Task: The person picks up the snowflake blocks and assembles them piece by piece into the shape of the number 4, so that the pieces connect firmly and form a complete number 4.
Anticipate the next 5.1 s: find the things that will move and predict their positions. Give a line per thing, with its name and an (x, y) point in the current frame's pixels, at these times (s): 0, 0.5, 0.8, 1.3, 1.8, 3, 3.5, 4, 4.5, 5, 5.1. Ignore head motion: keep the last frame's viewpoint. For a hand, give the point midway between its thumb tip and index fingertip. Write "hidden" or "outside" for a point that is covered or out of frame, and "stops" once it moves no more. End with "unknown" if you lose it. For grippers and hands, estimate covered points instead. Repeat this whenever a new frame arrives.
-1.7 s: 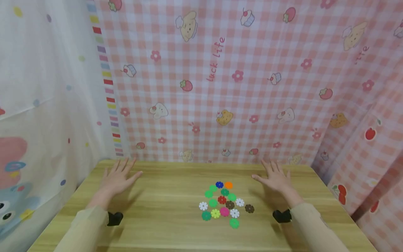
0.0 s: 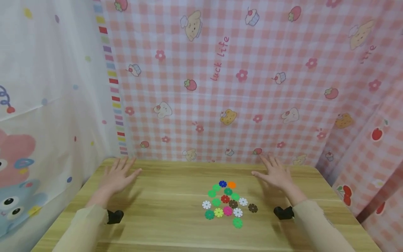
left hand: (140, 162) (158, 172) (176, 183) (190, 190) (199, 196) (204, 199) (205, 200) (205, 200) (207, 200) (202, 198) (201, 196)
right hand: (252, 161) (229, 179) (213, 189) (206, 202) (206, 211) (205, 213) (206, 212) (207, 212) (208, 212) (207, 207) (208, 204)

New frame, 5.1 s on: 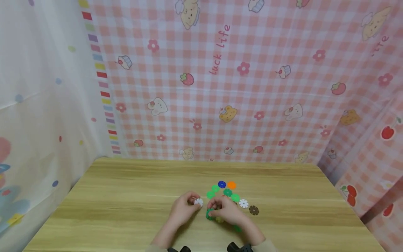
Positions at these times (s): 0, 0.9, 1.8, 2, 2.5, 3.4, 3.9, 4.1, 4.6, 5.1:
white snowflake block: (198, 202) (190, 192) (192, 193) (193, 193) (192, 192) (197, 191) (191, 195) (191, 195) (190, 193) (187, 192)
dark green snowflake block: (210, 213) (203, 188) (200, 191) (200, 191) (199, 191) (202, 189) (198, 192) (199, 192) (197, 192) (194, 189)
left hand: (199, 199) (190, 191) (191, 191) (191, 191) (192, 190) (195, 184) (201, 188) (202, 190) (200, 189) (197, 186)
right hand: (206, 207) (202, 185) (200, 187) (199, 188) (199, 189) (201, 185) (198, 188) (198, 188) (203, 184) (208, 185)

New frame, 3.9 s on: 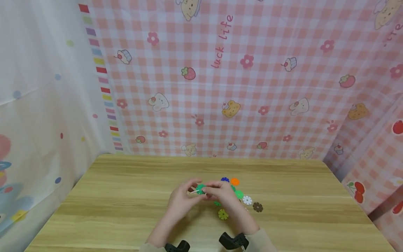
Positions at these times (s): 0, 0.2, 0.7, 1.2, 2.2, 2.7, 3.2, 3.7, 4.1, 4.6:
light green snowflake block: (213, 192) (213, 192) (213, 192) (213, 192) (214, 193) (210, 186) (208, 177) (205, 178) stops
right hand: (201, 185) (201, 185) (206, 181) (210, 182) (209, 190) (207, 181) (208, 173) (205, 174) stops

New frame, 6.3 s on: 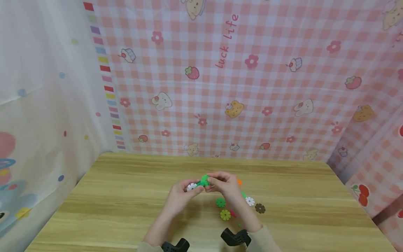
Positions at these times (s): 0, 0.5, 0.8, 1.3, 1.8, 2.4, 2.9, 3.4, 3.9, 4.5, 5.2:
white snowflake block: (192, 187) (192, 191) (190, 194) (188, 193) (186, 192) (187, 193) (187, 192) (187, 192) (190, 195) (190, 195) hidden
dark green snowflake block: (200, 184) (199, 189) (196, 191) (193, 189) (192, 189) (192, 189) (192, 189) (192, 190) (195, 192) (196, 192) (199, 199)
light green snowflake block: (205, 181) (204, 185) (203, 187) (200, 185) (198, 184) (199, 185) (198, 185) (199, 186) (202, 190) (203, 189) (204, 193)
light green snowflake block: (221, 202) (221, 202) (221, 202) (221, 202) (221, 202) (221, 201) (221, 204) (218, 193) (215, 183) (210, 185) (209, 186)
left hand: (202, 181) (204, 185) (204, 189) (201, 187) (200, 187) (201, 187) (200, 187) (201, 188) stops
right hand: (206, 175) (205, 179) (205, 178) (216, 190) (217, 199) (219, 199) (220, 199) (218, 190) (215, 183) (211, 184) (210, 186)

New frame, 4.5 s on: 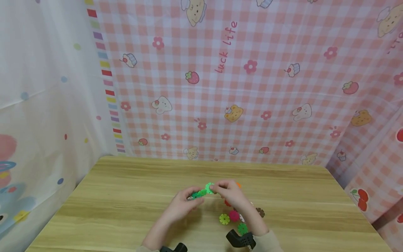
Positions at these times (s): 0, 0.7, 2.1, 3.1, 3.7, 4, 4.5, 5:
dark green snowflake block: (195, 195) (198, 202) stops
red snowflake block: (227, 203) (227, 203) (227, 203) (229, 200) (228, 203) (228, 204) (227, 204) (218, 186)
right hand: (210, 188) (210, 189) (220, 191) (225, 198) (225, 202) (225, 202) (223, 202) (216, 184)

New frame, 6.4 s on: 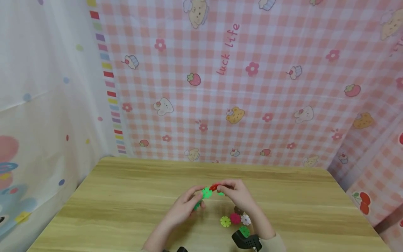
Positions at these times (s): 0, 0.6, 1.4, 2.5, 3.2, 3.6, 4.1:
dark green snowflake block: (196, 205) (191, 199) (194, 204) stops
light green snowflake block: (221, 194) (221, 194) (221, 194) (221, 194) (223, 194) (224, 194) (219, 185)
right hand: (214, 183) (212, 185) (210, 187) (218, 187) (219, 191) (220, 190) (219, 179)

